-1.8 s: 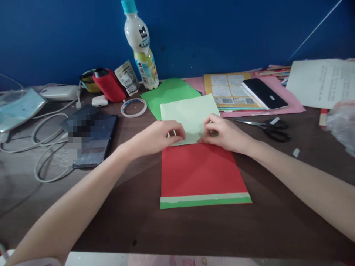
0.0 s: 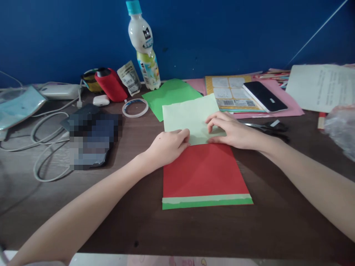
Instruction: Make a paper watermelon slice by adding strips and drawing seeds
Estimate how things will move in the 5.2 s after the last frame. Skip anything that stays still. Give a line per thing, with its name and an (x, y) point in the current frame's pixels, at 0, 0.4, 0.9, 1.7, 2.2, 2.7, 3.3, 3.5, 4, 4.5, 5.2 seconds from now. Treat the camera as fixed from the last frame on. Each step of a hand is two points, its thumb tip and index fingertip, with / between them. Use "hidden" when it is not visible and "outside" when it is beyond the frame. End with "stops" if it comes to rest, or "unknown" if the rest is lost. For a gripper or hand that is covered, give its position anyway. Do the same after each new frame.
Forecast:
red paper with green strips: (201, 168) (201, 168) (201, 168) (201, 168) (201, 168) (201, 168) (201, 168) (201, 168) (201, 168) (190, 170) (192, 171)
right hand: (208, 142)/(212, 135) (214, 139)/(213, 134) (220, 141)/(227, 142) (221, 141)/(228, 140) (225, 139)/(226, 138) (221, 131)/(222, 134) (208, 141)/(216, 133) (212, 141)/(217, 133) (222, 131)/(218, 135) (214, 147)/(218, 146) (208, 150)/(212, 151)

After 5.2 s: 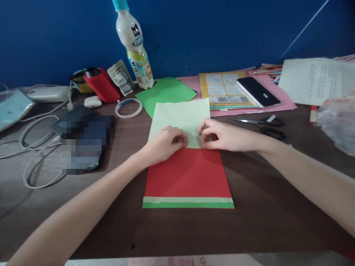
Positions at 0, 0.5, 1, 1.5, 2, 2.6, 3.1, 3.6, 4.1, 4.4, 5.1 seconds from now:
left hand: (184, 144)/(185, 146) (183, 144)/(185, 146) (184, 145)/(185, 145) (188, 155)/(195, 149) (191, 163)/(197, 146) (198, 171)/(200, 147) (211, 175)/(205, 144) (221, 175)/(218, 148) (196, 173)/(198, 150) (196, 177)/(193, 151) (195, 177)/(193, 150)
right hand: (203, 148)/(207, 149) (204, 146)/(207, 148) (202, 147)/(208, 140) (202, 148)/(208, 144) (203, 140)/(200, 139) (206, 133)/(197, 136) (210, 133)/(199, 136) (206, 134)/(199, 136) (197, 145)/(195, 135) stops

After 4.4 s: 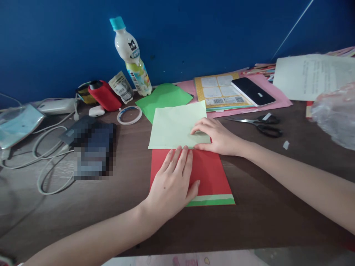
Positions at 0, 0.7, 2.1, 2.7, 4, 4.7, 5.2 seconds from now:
pale green paper sheet: (179, 126) (180, 126) (180, 127) (181, 111) (174, 113) (175, 116) (173, 119)
left hand: (195, 177)/(192, 153) (194, 177)/(191, 151) (145, 152)/(150, 142) (161, 110)/(162, 114) (174, 130)/(175, 133) (161, 124)/(163, 126) (156, 128)/(158, 130)
right hand: (195, 146)/(193, 136) (195, 146)/(192, 137) (194, 148)/(192, 137) (209, 117)/(200, 113) (187, 126)/(186, 132) (215, 101)/(209, 106) (188, 120)/(189, 124)

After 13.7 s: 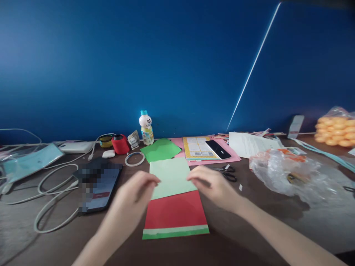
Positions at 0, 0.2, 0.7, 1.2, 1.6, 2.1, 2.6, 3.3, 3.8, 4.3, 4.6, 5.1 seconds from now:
pale green paper sheet: (171, 177) (170, 174) (170, 167) (170, 164) (170, 166) (169, 165) (161, 161) (166, 159) (169, 139) (166, 157) (173, 166) (170, 174)
left hand: (150, 196)/(153, 190) (167, 194)/(172, 193) (168, 181)/(167, 186) (165, 177)/(166, 181) (157, 180)/(161, 183) (165, 175)/(165, 175) (150, 160)/(150, 162) (164, 165)/(164, 165) (159, 168)/(163, 150) (158, 153)/(159, 152) (169, 154)/(173, 155) (168, 160)/(165, 163)
right hand: (194, 183)/(188, 181) (180, 195)/(178, 193) (175, 184)/(177, 185) (176, 176)/(173, 177) (175, 178)/(174, 180) (176, 177)/(173, 177) (191, 159)/(189, 160) (178, 147)/(177, 147) (191, 137)/(192, 135) (193, 148)/(191, 147) (179, 154)/(173, 152) (177, 162)/(174, 160)

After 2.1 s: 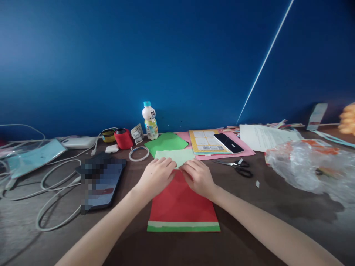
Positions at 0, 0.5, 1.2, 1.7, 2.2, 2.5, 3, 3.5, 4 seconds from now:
pale green paper sheet: (175, 158) (167, 154) (173, 151) (175, 129) (172, 149) (182, 158) (178, 167) (174, 174) (173, 177)
left hand: (171, 169)/(172, 170) (154, 153)/(154, 156) (171, 157)/(170, 158) (165, 162)/(169, 141) (163, 144)/(164, 143) (177, 144)/(181, 146) (175, 151)/(173, 155) (179, 157)/(179, 163) (179, 158)/(179, 167)
right hand: (184, 171)/(180, 172) (200, 152)/(197, 153) (186, 137)/(185, 137) (201, 125)/(202, 123) (203, 139)/(200, 138) (189, 143)/(181, 142) (187, 153)/(183, 151) (185, 158)/(182, 159) (186, 161)/(183, 164)

